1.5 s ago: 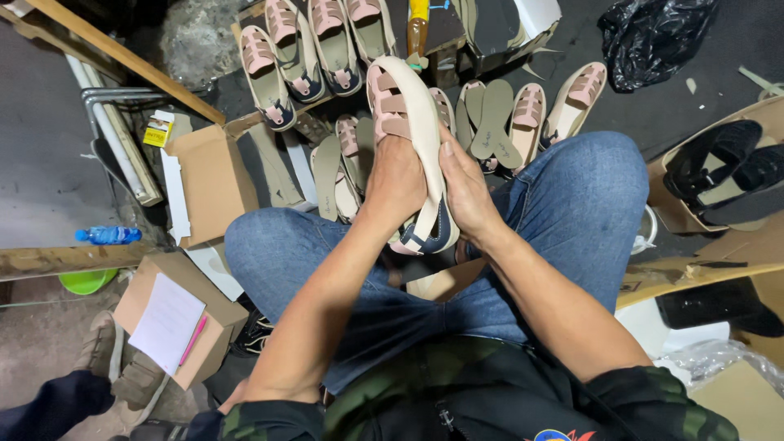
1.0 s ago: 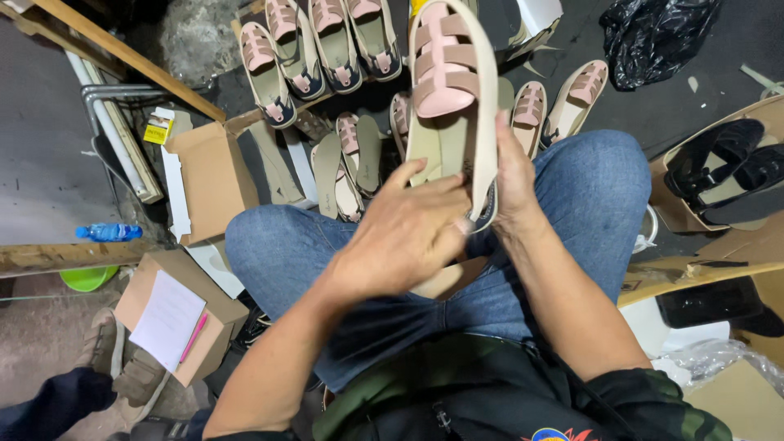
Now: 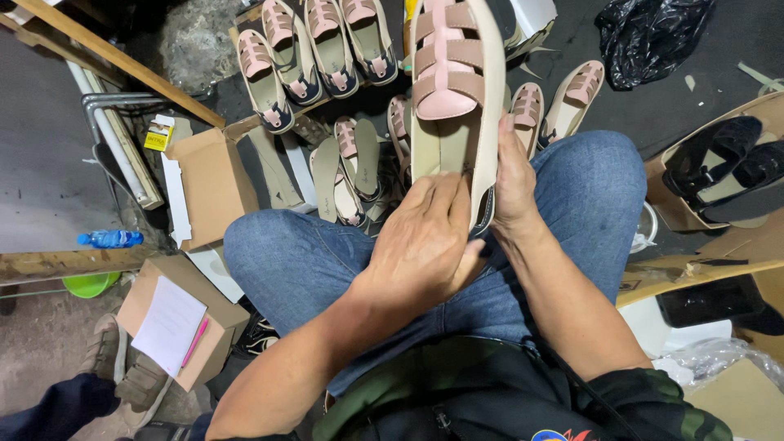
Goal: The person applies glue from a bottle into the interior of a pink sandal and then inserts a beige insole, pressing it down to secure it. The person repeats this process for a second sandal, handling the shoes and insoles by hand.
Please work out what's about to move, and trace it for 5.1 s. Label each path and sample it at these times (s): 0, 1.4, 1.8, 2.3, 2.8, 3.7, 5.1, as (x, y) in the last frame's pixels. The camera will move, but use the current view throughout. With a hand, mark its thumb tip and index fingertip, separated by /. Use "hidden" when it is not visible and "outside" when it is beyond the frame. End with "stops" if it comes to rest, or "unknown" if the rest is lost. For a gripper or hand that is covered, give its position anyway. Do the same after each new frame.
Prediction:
pink strapped sandal: (456, 116) (452, 117) (428, 141) (380, 179) (404, 191) (352, 95) (514, 124)
left hand: (482, 247)/(468, 189) (480, 230)/(460, 223) (370, 144)/(380, 115) (343, 147)/(382, 136) (379, 157)/(402, 153) (284, 146)/(308, 111) (301, 170)/(291, 146)
right hand: (514, 137)/(488, 120) (496, 117)/(479, 97) (470, 150)/(423, 153) (408, 196)/(427, 137) (421, 178)/(410, 165) (441, 181)/(442, 134) (538, 159)/(548, 133)

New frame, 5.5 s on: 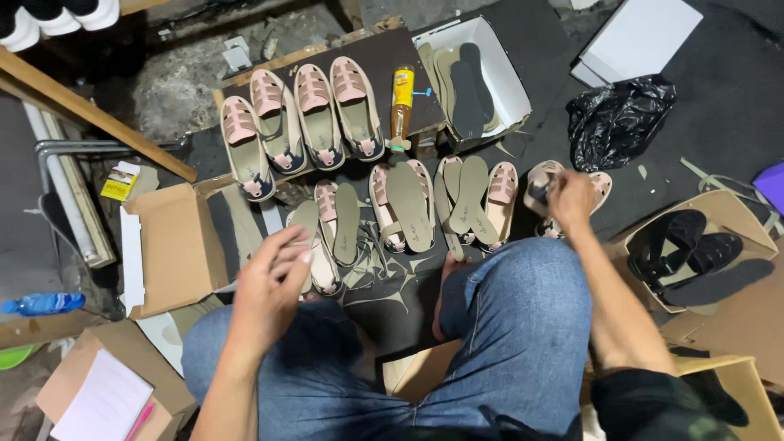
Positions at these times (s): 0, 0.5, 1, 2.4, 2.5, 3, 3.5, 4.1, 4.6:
pink strapped sandal: (545, 190) (332, 185) (304, 201) (306, 204) (315, 206) (343, 222) (300, 202) (342, 222) (353, 224)
glue bottle with yellow label: (401, 107) (401, 107) (401, 107) (449, 21) (449, 111) (368, 214) (360, 263) (375, 212) (380, 220)
left hand: (309, 261)/(304, 233) (285, 169)/(324, 152) (272, 176)/(298, 163) (241, 190)/(309, 161) (237, 193)/(295, 153) (282, 189)/(354, 175) (224, 189)/(286, 154) (278, 188)/(346, 168) (294, 195)/(363, 188)
right hand: (554, 190)/(553, 186) (409, 266)/(394, 262) (334, 189)/(303, 167) (420, 45)/(443, 26) (410, 140)/(414, 118) (325, 230)/(340, 207) (324, 286)/(331, 268) (331, 242)/(347, 215) (339, 226)/(349, 217)

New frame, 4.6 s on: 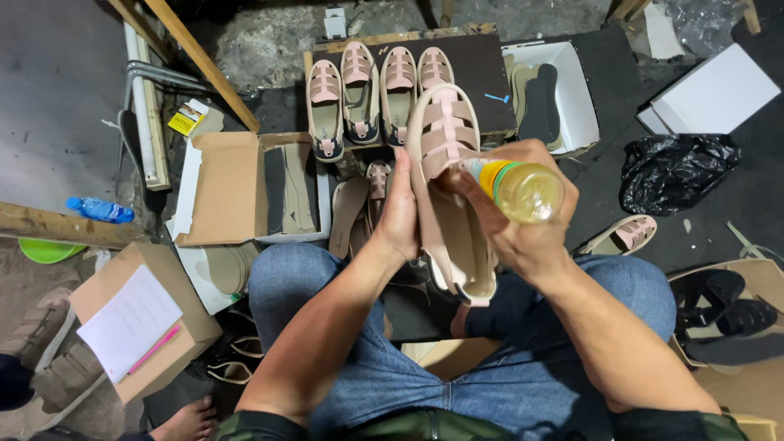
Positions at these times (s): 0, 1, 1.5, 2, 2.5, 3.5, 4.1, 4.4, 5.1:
pink strapped sandal: (451, 191) (439, 179) (431, 171) (421, 161) (459, 194) (418, 154) (411, 155) (418, 155) (431, 162)
glue bottle with yellow label: (502, 184) (503, 161) (501, 190) (489, 211) (512, 194) (479, 278) (469, 285) (473, 295) (478, 275)
left hand: (403, 152)/(460, 163) (394, 141)/(440, 140) (375, 133)/(426, 128) (361, 129)/(416, 113) (424, 148)/(475, 152) (357, 122)/(411, 109) (346, 139)/(418, 114) (353, 136)/(414, 113) (376, 133)/(423, 115)
right hand: (463, 181)/(480, 173) (476, 186)/(488, 172) (469, 199)/(490, 185) (456, 230)/(466, 212) (468, 207)/(481, 194) (456, 306)/(447, 259) (437, 295)/(440, 260) (440, 301)/(452, 268) (448, 298)/(454, 255)

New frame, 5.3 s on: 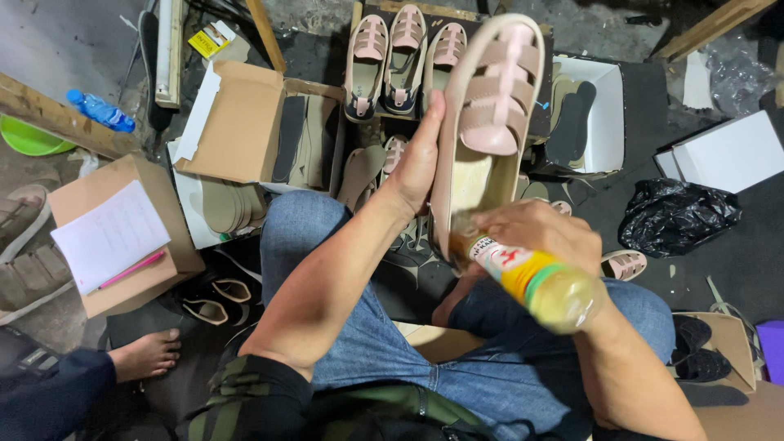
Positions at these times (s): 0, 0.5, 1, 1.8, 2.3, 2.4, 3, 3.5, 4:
pink strapped sandal: (485, 147) (494, 154) (489, 152) (482, 142) (492, 161) (487, 149) (490, 151) (487, 156) (469, 129)
glue bottle with yellow label: (524, 269) (552, 238) (539, 228) (538, 246) (533, 239) (499, 262) (502, 250) (547, 241) (501, 243)
left hand: (438, 100)/(499, 117) (467, 103)/(508, 116) (466, 98)/(499, 111) (444, 93)/(493, 107) (464, 107)/(509, 118) (452, 98)/(498, 109) (456, 99)/(503, 122) (460, 102)/(508, 118) (419, 88)/(477, 88)
right hand: (478, 275)/(496, 248) (499, 223)/(530, 233) (494, 222)/(522, 209) (490, 246)/(531, 220) (495, 263)/(504, 219) (454, 273)/(473, 238) (478, 272)/(474, 232) (498, 231)/(534, 220) (467, 247)/(483, 223)

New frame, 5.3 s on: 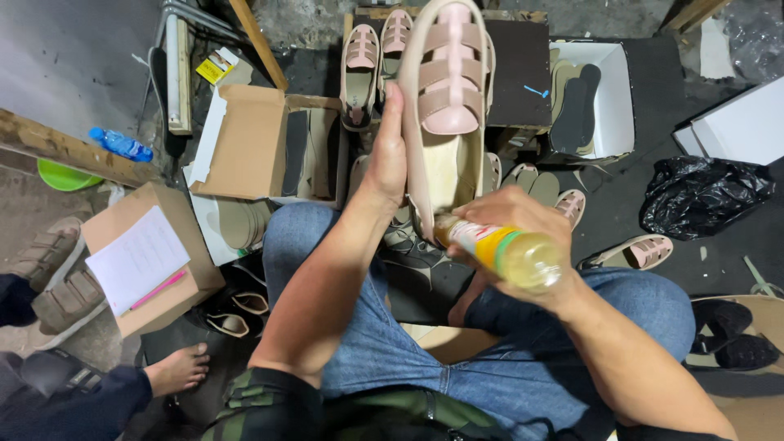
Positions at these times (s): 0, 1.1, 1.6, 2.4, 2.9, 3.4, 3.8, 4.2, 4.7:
pink strapped sandal: (446, 125) (457, 134) (477, 168) (416, 119) (383, 114) (440, 139) (422, 112) (433, 114) (432, 115)
glue bottle with yellow label: (496, 247) (498, 226) (537, 177) (636, 109) (551, 99) (533, 74) stops
beige insole: (544, 189) (544, 189) (544, 189) (544, 189) (544, 189) (544, 189) (544, 189) (554, 182) (572, 198)
left hand: (394, 93)/(451, 82) (420, 87)/(451, 88) (447, 114)/(470, 133) (356, 101)/(400, 86) (335, 87)/(401, 80) (396, 104)/(452, 114) (371, 94)/(433, 92) (383, 92)/(432, 85) (383, 94)/(424, 81)
right hand: (450, 260)/(468, 230) (465, 241)/(477, 209) (484, 173)/(514, 159) (666, 99)/(633, 108) (537, 100)/(539, 105) (515, 93)/(538, 89) (543, 197)/(544, 200) (515, 219)/(542, 215) (576, 212)/(565, 219)

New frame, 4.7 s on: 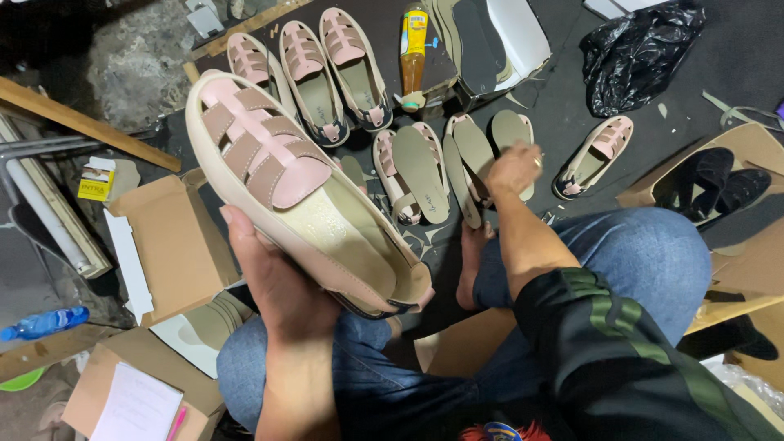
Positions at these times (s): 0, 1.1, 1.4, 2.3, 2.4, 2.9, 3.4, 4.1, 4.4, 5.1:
pink strapped sandal: (306, 196) (300, 188) (304, 194) (413, 198) (414, 197) (422, 211) (415, 207) (418, 204) (403, 201) (388, 199)
beige insole: (475, 153) (495, 154) (437, 226) (450, 270) (451, 273) (456, 292) (441, 281) (443, 275) (443, 276) (431, 280)
beige insole: (513, 149) hidden hidden (539, 259) stops
left hand: (229, 219)/(274, 159) (220, 201)/(272, 154) (215, 213)/(238, 153) (373, 220)/(393, 178) (376, 220)/(395, 179) (367, 212)/(389, 162) (370, 217)/(382, 163) (378, 206)/(408, 163) (347, 213)/(374, 157) (327, 221)/(360, 166)
right hand: (525, 147)/(517, 157) (489, 141)/(493, 128) (495, 250)/(482, 232) (440, 239)/(435, 243) (438, 238)/(434, 242) (463, 242)/(445, 227) (447, 229)/(432, 236) (436, 267)/(426, 255) (448, 256)/(446, 233) (435, 262)/(433, 240)

